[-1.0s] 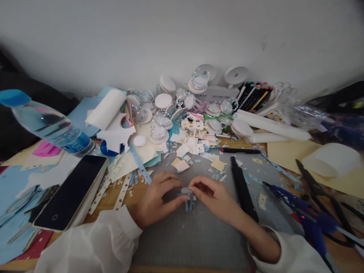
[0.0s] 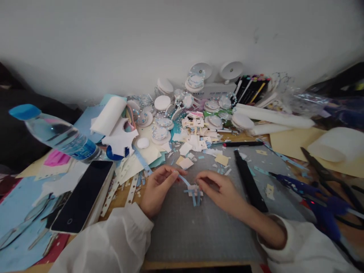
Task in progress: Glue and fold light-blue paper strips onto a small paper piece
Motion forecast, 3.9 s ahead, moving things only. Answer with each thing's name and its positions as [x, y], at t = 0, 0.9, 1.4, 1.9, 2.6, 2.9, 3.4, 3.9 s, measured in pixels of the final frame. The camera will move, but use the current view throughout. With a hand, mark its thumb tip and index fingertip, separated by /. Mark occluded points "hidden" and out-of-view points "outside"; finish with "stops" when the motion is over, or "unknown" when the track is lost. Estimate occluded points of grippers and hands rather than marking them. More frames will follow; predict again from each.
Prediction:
blue hot glue gun: [312, 196] [312, 196] [313, 196] [342, 151] [231, 174] stops
left hand: [178, 171]/[178, 176] [188, 180]/[187, 177] [188, 181]/[186, 175] [188, 178]/[187, 177] [188, 178]/[189, 177] [188, 179]/[191, 177] stops
right hand: [199, 181]/[196, 184] [253, 215]/[236, 208] [298, 204]/[320, 215] [304, 158]/[314, 153] [225, 178]/[226, 169] [225, 178]/[227, 167] stops

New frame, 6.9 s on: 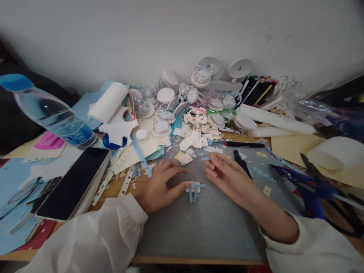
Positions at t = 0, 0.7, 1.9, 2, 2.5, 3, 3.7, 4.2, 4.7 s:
small white paper piece with blue strips: [193, 188] [193, 193] [194, 200] [194, 200] [194, 201] [192, 200] [190, 198] [192, 199] [192, 192]
light-blue paper strip: [206, 159] [200, 178] [207, 189] [207, 189] [208, 191] [205, 190] [201, 189] [196, 185] [196, 182]
left hand: [189, 184]/[189, 174] [194, 192]/[193, 187] [194, 199]/[193, 191] [195, 200]/[193, 192] [195, 201]/[196, 195] [195, 195]/[192, 199] [193, 190]/[191, 195] [191, 187]/[189, 194] [191, 183]/[191, 188]
right hand: [210, 158]/[212, 165] [207, 171]/[207, 180] [201, 195]/[204, 189] [200, 195]/[203, 191] [199, 195]/[202, 198] [196, 193]/[199, 196] [194, 195]/[195, 188] [205, 184]/[201, 179] [201, 185]/[202, 187]

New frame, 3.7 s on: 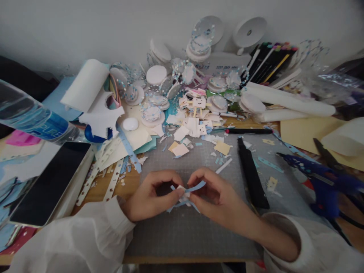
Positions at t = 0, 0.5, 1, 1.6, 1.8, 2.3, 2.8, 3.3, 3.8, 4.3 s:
small white paper piece with blue strips: [184, 196] [186, 197] [186, 190] [185, 192] [185, 190] [186, 190] [186, 189] [184, 185] [188, 190] [188, 190]
light-blue paper strip: [196, 187] [189, 183] [189, 179] [182, 179] [183, 184] [185, 189] [185, 187] [181, 183] [185, 188] [184, 188]
left hand: [186, 190]/[184, 195] [183, 187]/[180, 194] [183, 182]/[183, 187] [183, 188]/[183, 176] [183, 183]/[184, 180] [184, 185]/[185, 186] [184, 187]/[185, 183] [184, 185]/[183, 181] [185, 190]/[184, 185] [184, 191]/[182, 187]
right hand: [187, 194]/[188, 187] [200, 182]/[195, 176] [195, 183]/[196, 186] [190, 193]/[188, 194] [191, 192]/[188, 192] [189, 190]/[186, 188] [190, 190]/[188, 186] [267, 244]/[256, 217] unknown

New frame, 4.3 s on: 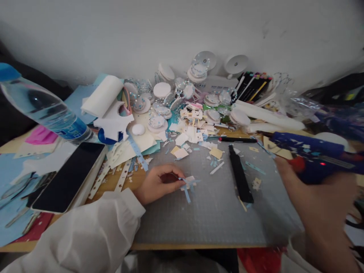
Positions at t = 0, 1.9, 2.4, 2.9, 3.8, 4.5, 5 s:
blue hot glue gun: hidden [265, 175] [290, 177] stops
small white paper piece with blue strips: [189, 184] [187, 180] stops
light-blue paper strip: [186, 182] [184, 179] [184, 177] [184, 177] [192, 173] [189, 174] [188, 174]
left hand: [186, 183]/[184, 181] [183, 180]/[185, 180] [183, 178]/[181, 176] [184, 179]/[182, 175] [179, 170]/[180, 168] [181, 173]/[185, 172] [182, 175]/[184, 174]

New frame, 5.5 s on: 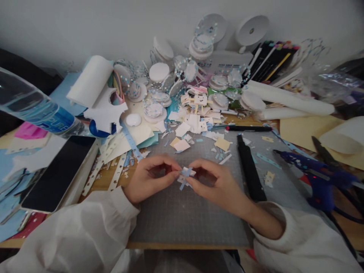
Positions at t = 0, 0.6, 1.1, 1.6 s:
left hand: [181, 173]/[181, 172] [183, 175]/[181, 172] [177, 166]/[183, 169] [182, 179]/[181, 174]

